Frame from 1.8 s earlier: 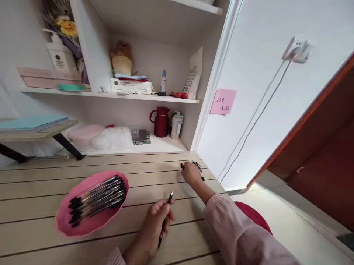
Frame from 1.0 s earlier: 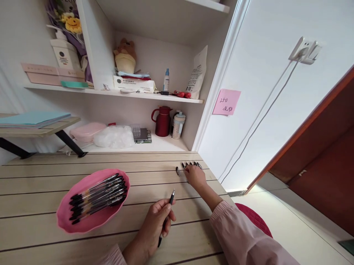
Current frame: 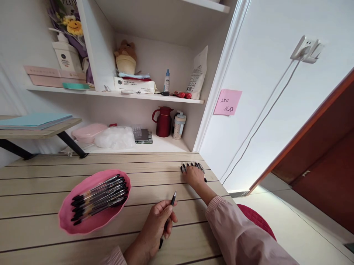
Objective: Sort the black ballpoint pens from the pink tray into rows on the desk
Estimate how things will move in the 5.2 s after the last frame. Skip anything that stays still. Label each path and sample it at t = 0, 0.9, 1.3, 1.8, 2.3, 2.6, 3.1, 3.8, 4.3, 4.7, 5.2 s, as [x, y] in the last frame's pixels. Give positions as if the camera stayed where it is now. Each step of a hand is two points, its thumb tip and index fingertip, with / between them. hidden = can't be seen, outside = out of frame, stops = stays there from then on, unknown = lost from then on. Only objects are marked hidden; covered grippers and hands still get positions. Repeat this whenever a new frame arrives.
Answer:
left hand: [175, 206]/[177, 203] [175, 206]/[177, 204] [174, 205]/[175, 205] [174, 205]/[171, 208] [174, 202]/[174, 207] stops
right hand: [185, 174]/[187, 174] [186, 171]/[187, 171] [180, 169]/[180, 178] [172, 186]/[174, 195] [174, 188]/[172, 194] [174, 190]/[171, 194] [176, 187]/[172, 192] [179, 184]/[176, 187] [191, 178]/[190, 178] [188, 180]/[186, 176] [188, 179]/[186, 177]

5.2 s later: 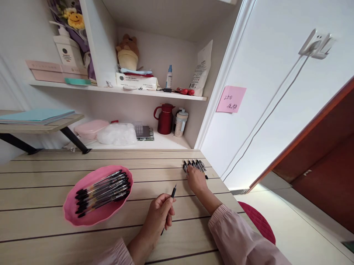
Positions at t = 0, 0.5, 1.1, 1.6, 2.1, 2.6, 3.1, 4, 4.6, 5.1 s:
black ballpoint pen: [168, 211] [169, 209] [179, 180] [182, 168] [183, 168] stops
black ballpoint pen: hidden hidden hidden hidden hidden hidden hidden hidden [107, 192] [172, 217]
left hand: [174, 199]/[175, 202] [174, 198]/[174, 200] [182, 172]/[180, 174] [183, 163]/[180, 161] [184, 164]/[180, 162] unknown
right hand: [190, 175]/[188, 173] [193, 181]/[192, 183] [189, 192]/[192, 200] [185, 202]/[183, 205] [182, 213]/[179, 212] [181, 213]/[178, 213] [182, 212]/[178, 212] [180, 212]/[178, 214] [180, 211]/[180, 217] [174, 188]/[173, 195]

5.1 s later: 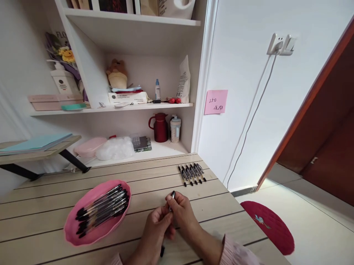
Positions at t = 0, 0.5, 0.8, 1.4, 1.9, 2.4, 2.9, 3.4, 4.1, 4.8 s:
black ballpoint pen: [168, 224] [166, 223] [163, 229] [159, 226] [159, 226] [160, 226] [159, 226] [160, 225] [160, 225] [161, 221]
black and clear pen cap: [173, 197] [174, 195] [184, 186] [175, 194] [172, 195] [176, 173] stops
left hand: [174, 211]/[172, 216] [173, 215]/[174, 217] [171, 214]/[172, 212] [166, 212]/[168, 207] stops
right hand: [168, 194]/[168, 203] [172, 193]/[170, 201] [184, 181]/[181, 189] [177, 199]/[179, 198] [177, 197]/[179, 199] [178, 176]/[180, 175] [188, 172]/[188, 178] [178, 176]/[181, 177] [179, 174]/[182, 175] [168, 180]/[169, 192]

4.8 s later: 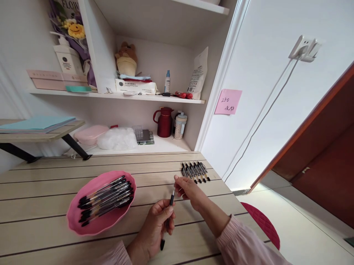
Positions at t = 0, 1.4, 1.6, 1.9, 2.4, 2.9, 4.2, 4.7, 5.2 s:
right hand: [176, 176]/[175, 188] [175, 186]/[172, 192] [174, 188]/[173, 195] [174, 188]/[173, 195] [174, 189]/[174, 194] [179, 182]/[179, 184] [192, 181]/[191, 183] [187, 178]/[188, 180] [189, 179]/[189, 180]

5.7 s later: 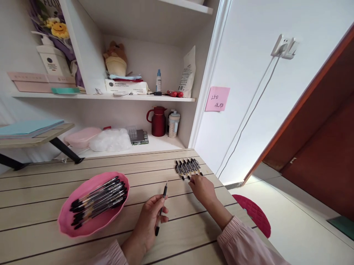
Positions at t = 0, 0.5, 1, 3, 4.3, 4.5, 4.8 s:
black ballpoint pen: [161, 209] [171, 177] [175, 170] hidden [175, 171] stops
left hand: [167, 200]/[167, 197] [173, 170]/[172, 171] [175, 164]/[172, 163] unknown
right hand: [191, 183]/[192, 185] [190, 187]/[190, 189] [193, 185]/[192, 187] [193, 187]/[192, 188] [191, 186]/[192, 190] stops

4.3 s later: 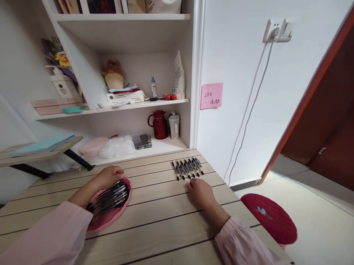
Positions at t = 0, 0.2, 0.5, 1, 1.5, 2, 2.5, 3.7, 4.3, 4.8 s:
black ballpoint pen: hidden hidden [105, 197] [117, 179] [166, 211] [165, 219] [162, 216] [161, 216] [161, 216] [158, 211]
black and clear pen cap: hidden hidden hidden [127, 167] [170, 189] [178, 177] [175, 164] [170, 168] [171, 169] [167, 170]
left hand: [124, 175]/[125, 175] [110, 193]/[113, 191] [109, 189]/[110, 190] [120, 181]/[123, 178] [173, 204]/[172, 206] [171, 207]/[174, 203] [167, 205]/[171, 200] [167, 204]/[171, 201] [167, 204]/[171, 202] [164, 201]/[164, 200]
right hand: [189, 185]/[192, 189] [188, 186]/[192, 191] [188, 187]/[191, 192] [181, 181]/[183, 190] [166, 188]/[170, 195] [179, 174]/[180, 179] [174, 169]/[176, 168] [172, 170]/[175, 167] [174, 169]/[175, 167] [159, 182]/[162, 192]

